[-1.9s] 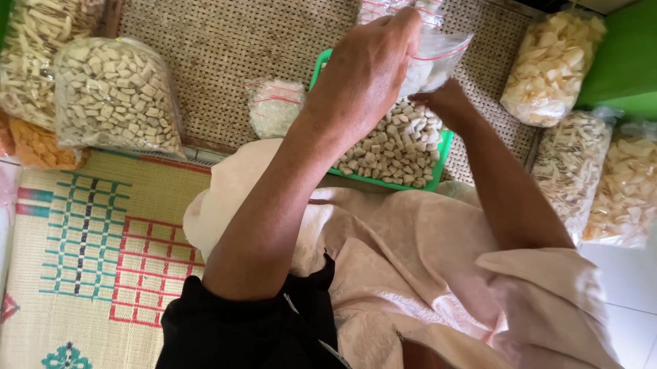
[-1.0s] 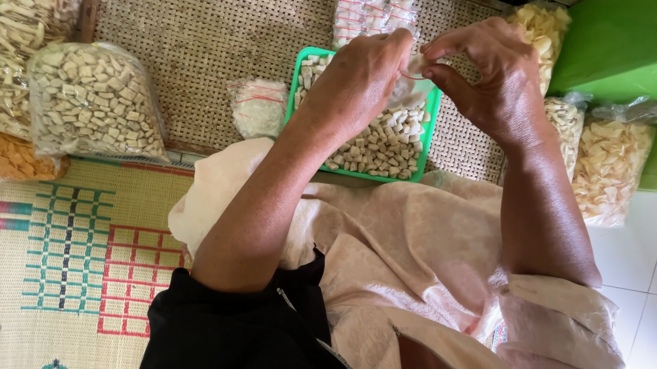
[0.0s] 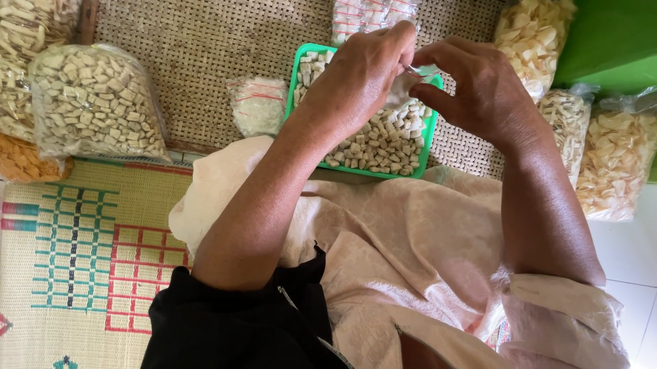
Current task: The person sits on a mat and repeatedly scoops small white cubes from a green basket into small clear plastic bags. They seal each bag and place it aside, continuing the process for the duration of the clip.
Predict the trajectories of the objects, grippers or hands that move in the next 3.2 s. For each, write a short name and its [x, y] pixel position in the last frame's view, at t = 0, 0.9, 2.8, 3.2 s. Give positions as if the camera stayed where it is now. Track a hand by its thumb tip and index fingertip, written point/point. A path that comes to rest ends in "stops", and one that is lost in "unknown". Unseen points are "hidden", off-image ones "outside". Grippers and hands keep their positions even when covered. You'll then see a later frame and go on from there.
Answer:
small clear zip bag with red seal: [407, 84] [409, 69] outside outside
left hand: [386, 66]/[399, 68] [396, 68]/[425, 3] [300, 26]/outside [275, 70]/[243, 33]
right hand: [408, 86]/[412, 62] [418, 57]/[424, 50] outside outside

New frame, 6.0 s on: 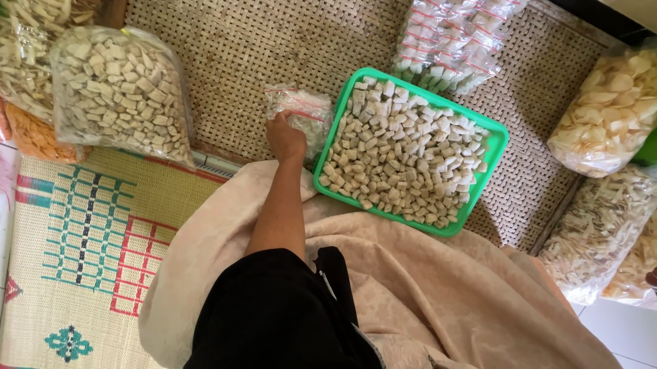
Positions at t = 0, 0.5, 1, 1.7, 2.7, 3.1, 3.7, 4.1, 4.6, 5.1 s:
small clear zip bag with red seal: [302, 111] [301, 112] [298, 115] [466, 210] [495, 209] [501, 220] [499, 203] [493, 220] [522, 199] [492, 203]
left hand: [290, 132]/[289, 114] [303, 130]/[297, 128] [298, 134]/[299, 134] [461, 205]/[498, 158] [503, 211]/[483, 196] [536, 235]/[525, 215] [489, 217]/[477, 200] [486, 219]/[480, 207] [439, 177]/[447, 184] [464, 196]/[475, 189]

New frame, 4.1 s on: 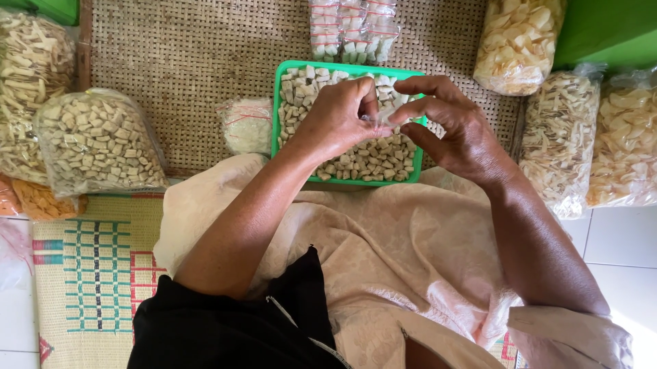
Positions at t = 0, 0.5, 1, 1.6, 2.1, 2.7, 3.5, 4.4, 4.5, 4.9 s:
small clear zip bag with red seal: [385, 120] [408, 98] [392, 114] [363, 108] [345, 79] [349, 89] [347, 97] [364, 106] [366, 106] [370, 89]
left hand: [387, 126]/[375, 115] [354, 115]/[359, 116] [376, 121]/[381, 110] [350, 113]/[351, 98] [314, 85]/[321, 68] [314, 91]/[324, 83] [306, 97]/[325, 82] [333, 106]/[347, 89] [334, 104]/[346, 91] [343, 81]/[344, 87]
right hand: [400, 128]/[393, 119] [431, 95]/[439, 96] [390, 118]/[399, 113] [382, 112]/[356, 114] [351, 130]/[340, 129] [364, 142]/[349, 133] [360, 144]/[353, 141] [376, 95]/[371, 94] [381, 93]/[372, 92] [373, 118]/[369, 98]

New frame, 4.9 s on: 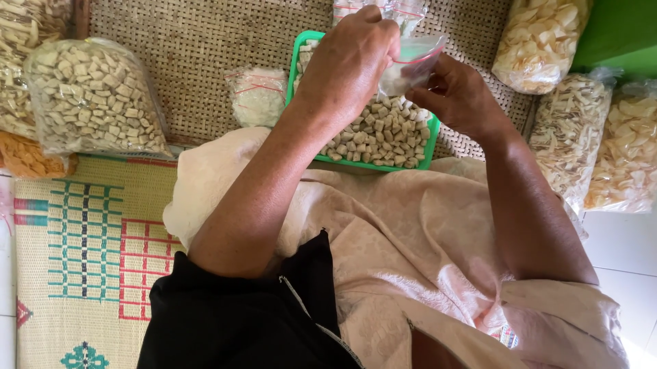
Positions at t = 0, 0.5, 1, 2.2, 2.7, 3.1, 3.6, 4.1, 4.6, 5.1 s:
small clear zip bag with red seal: [411, 64] [405, 56] [409, 52] [404, 44] [398, 40] [396, 45] [400, 52] [408, 85] [403, 93] [405, 98]
left hand: [385, 51]/[388, 57] [372, 48]/[381, 52] [375, 46]/[384, 45] [356, 48]/[377, 39] [357, 44]/[365, 46] [353, 51]/[364, 51] [353, 53]/[373, 53] [377, 77]/[386, 80] [375, 82]/[392, 73] [374, 88]/[391, 80]
right hand: [408, 95]/[404, 74] [399, 84]/[395, 64] [398, 84]/[399, 64] [433, 69]/[432, 68] [403, 77]/[412, 62] [398, 77]/[407, 78] [395, 80]/[400, 80] [461, 38]/[477, 23] [409, 74]/[409, 73] [441, 96]/[396, 90]

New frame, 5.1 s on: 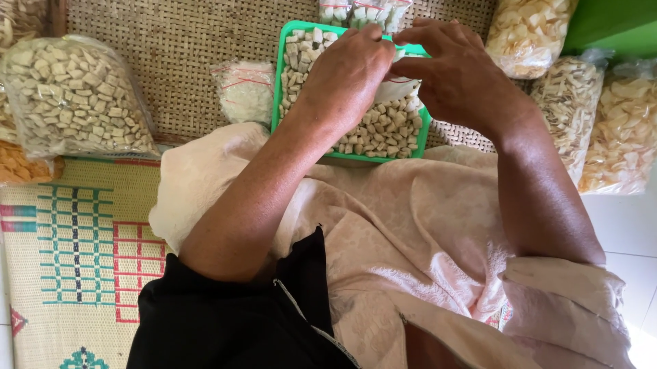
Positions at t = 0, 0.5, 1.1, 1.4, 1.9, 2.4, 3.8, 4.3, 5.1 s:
small clear zip bag with red seal: [395, 86] [396, 87] [387, 64] [390, 63] [390, 63] [391, 79] [391, 49] [389, 51] [398, 79]
left hand: [363, 77]/[380, 68] [375, 82]/[382, 66] [351, 54]/[360, 59] [336, 60]/[360, 53] [350, 53]/[370, 42] [358, 62]/[372, 66] [335, 55]/[357, 53] [333, 49]/[361, 44] [358, 75]/[381, 65]
right hand: [432, 82]/[385, 78] [428, 95]/[383, 88] [409, 105]/[400, 101] [400, 119]/[401, 114] [411, 53]/[415, 43] [400, 56]/[401, 55] [358, 134]/[343, 126] [366, 115]/[357, 99] [399, 49]/[410, 48]

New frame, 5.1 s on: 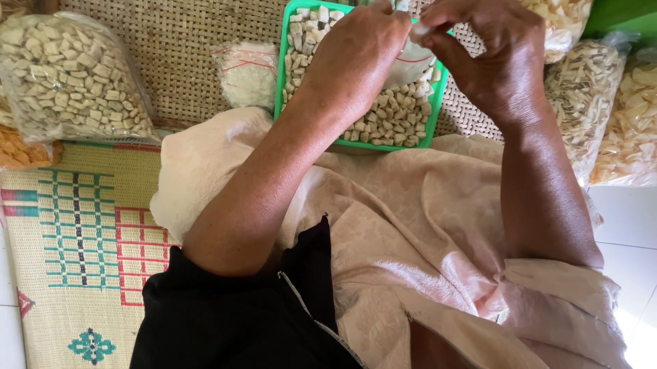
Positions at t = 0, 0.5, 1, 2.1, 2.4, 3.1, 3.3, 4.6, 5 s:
small clear zip bag with red seal: [410, 62] [402, 66] [410, 51] [412, 42] [410, 39] [392, 27] [392, 29] [403, 42] [397, 51]
small white cube: [419, 31] [408, 49] hidden hidden hidden hidden hidden hidden hidden
small white cube: hidden hidden hidden hidden hidden hidden hidden [439, 11] [408, 28]
left hand: [367, 58]/[392, 46] [368, 56]/[388, 49] [370, 48]/[386, 44] [360, 34]/[382, 33] [370, 33]/[379, 29] [337, 30]/[358, 25] [337, 34]/[359, 26] [354, 34]/[377, 32] [363, 36]/[382, 35]
right hand: [414, 28]/[425, 28] [409, 42]/[411, 43] [415, 67]/[435, 14] [413, 59]/[401, 36] [430, 50]/[423, 35] [377, 75]/[380, 51] [379, 77]/[382, 54] [434, 14]/[437, 2] [413, 23]/[420, 20]

